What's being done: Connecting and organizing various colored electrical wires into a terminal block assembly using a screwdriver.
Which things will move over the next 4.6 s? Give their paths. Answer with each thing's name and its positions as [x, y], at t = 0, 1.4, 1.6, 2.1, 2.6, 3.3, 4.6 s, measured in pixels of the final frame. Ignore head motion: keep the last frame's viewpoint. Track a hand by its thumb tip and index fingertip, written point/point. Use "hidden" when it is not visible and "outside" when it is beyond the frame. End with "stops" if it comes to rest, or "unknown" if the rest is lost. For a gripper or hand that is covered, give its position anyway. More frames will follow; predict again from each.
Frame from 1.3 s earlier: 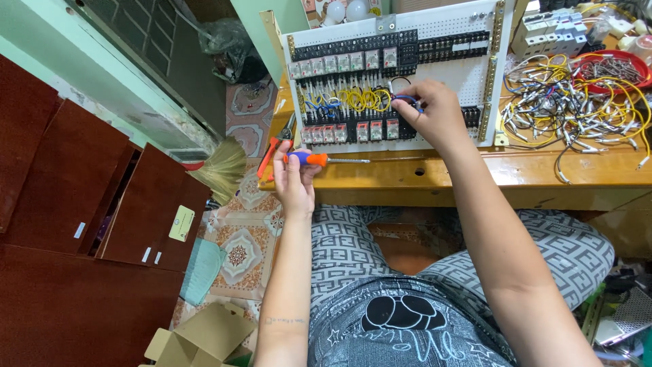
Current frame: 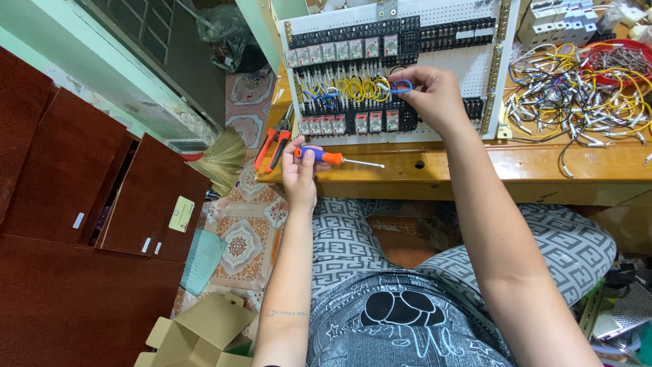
orange and blue screwdriver: [332, 157] [376, 126] [376, 126] [378, 129] [383, 122] [391, 122] [381, 125]
left hand: [308, 153]/[302, 139] [371, 148]/[371, 137] [371, 148]/[375, 138] [372, 151]/[379, 141] [393, 131]/[385, 122] [390, 126]/[381, 104] [382, 146]/[374, 117]
right hand: [401, 94]/[391, 80] [398, 93]/[393, 76] [391, 96]/[393, 79] [390, 96]/[393, 80] [394, 96]/[393, 81] [392, 93]/[393, 80] [605, 90]/[614, 77]

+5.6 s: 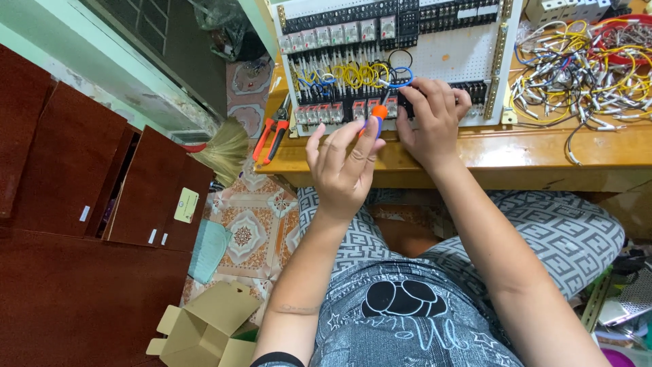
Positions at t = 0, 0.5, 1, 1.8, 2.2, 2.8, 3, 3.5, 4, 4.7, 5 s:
left hand: [382, 141]/[379, 121] [381, 141]/[375, 126] [384, 141]/[380, 126] [392, 139]/[384, 118] [387, 143]/[395, 124] [397, 146]/[392, 126] [380, 132]/[387, 112] [381, 134]/[382, 114] [397, 133]/[400, 107] [385, 133]/[389, 108] [383, 129]/[393, 113]

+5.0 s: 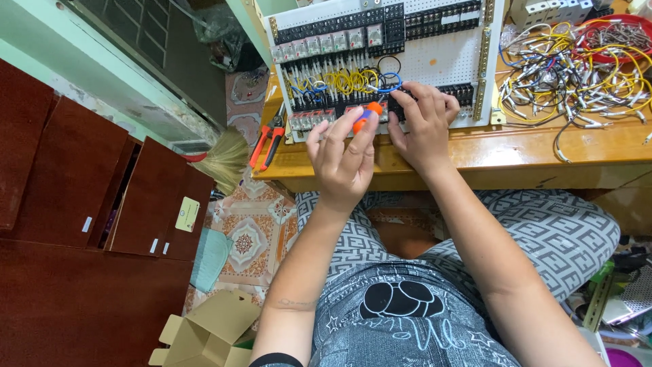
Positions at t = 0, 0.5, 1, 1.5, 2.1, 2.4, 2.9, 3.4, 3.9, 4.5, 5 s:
orange and blue screwdriver: [373, 110] [377, 111] [378, 112] [376, 112] [376, 116] [373, 117] [373, 117] [369, 124] [378, 119] [377, 120] [366, 111]
left hand: [372, 133]/[379, 117] [370, 137]/[373, 109] [378, 136]/[379, 108] [374, 141]/[389, 119] [382, 139]/[374, 119] [383, 140]/[370, 118] [385, 136]/[369, 118] [386, 131]/[389, 104] [377, 133]/[380, 105] [376, 128]/[380, 100] [369, 126]/[362, 110]

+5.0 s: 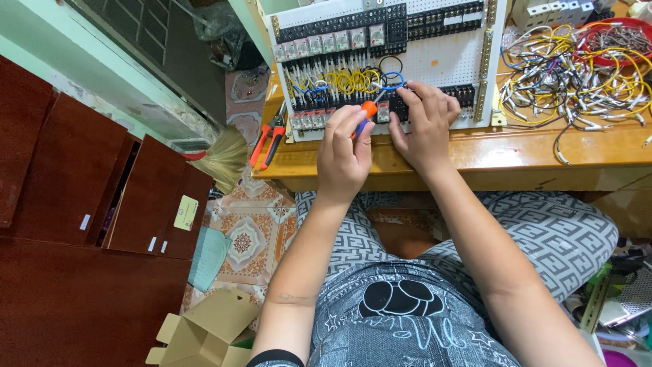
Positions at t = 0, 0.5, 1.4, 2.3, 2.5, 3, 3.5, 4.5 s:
orange and blue screwdriver: [369, 109] [373, 108] [385, 105] [381, 104] [380, 104] [383, 105] [381, 103] [379, 101]
left hand: [371, 125]/[364, 108] [378, 122]/[374, 111] [391, 128]/[401, 114] [379, 122]/[387, 88] [398, 123]/[396, 95] [405, 132]/[398, 103] [401, 130]/[391, 103] [393, 125]/[389, 99]

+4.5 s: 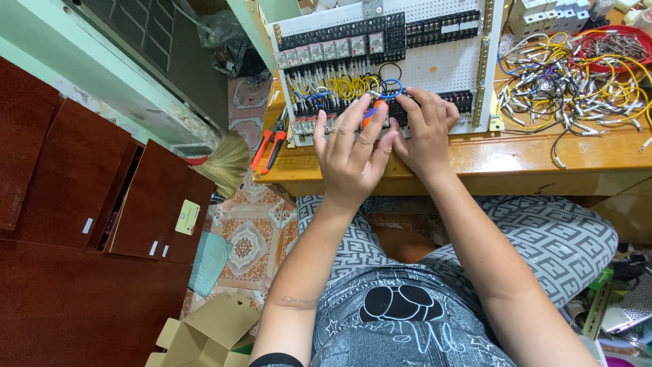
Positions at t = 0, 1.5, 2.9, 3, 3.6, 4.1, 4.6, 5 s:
orange and blue screwdriver: [378, 107] [371, 117] [381, 111] [384, 114] [380, 109] [383, 107] [378, 125] [379, 118]
left hand: [392, 130]/[387, 106] [380, 134]/[366, 119] [387, 126]/[384, 113] [395, 125]/[387, 104] [392, 129]/[399, 110] [392, 125]/[397, 110] [395, 135]/[407, 113] [384, 126]/[386, 106]

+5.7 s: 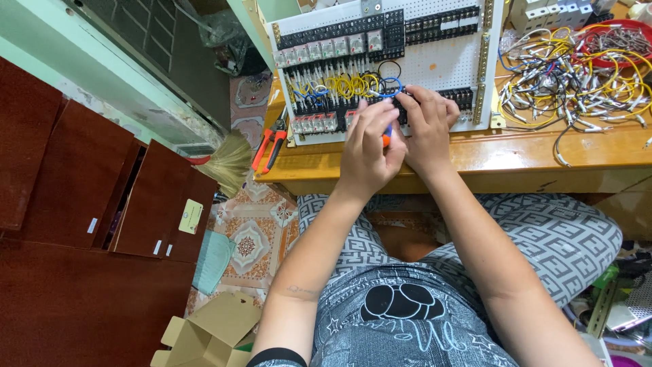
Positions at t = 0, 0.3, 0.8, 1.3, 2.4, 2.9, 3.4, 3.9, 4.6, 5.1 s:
orange and blue screwdriver: [387, 126] [379, 120] [382, 125] [377, 120] [365, 115] [381, 108] [382, 113] [375, 112] [379, 111] [318, 137]
left hand: [397, 129]/[396, 111] [389, 122]/[388, 100] [388, 124]/[396, 102] [379, 129]/[382, 108] [373, 133]/[379, 121] [405, 109]/[389, 112] [397, 137]/[400, 105] [399, 112]/[381, 94] [400, 113]/[392, 88] [282, 136]/[293, 133]
right hand: [393, 117]/[396, 94] [391, 117]/[394, 93] [393, 118]/[391, 94] [388, 126]/[389, 93] [404, 91]/[393, 85] [381, 89]/[388, 83] [391, 88]/[396, 84] [390, 85]/[390, 84] [390, 77]/[393, 81] [386, 76]/[391, 79]

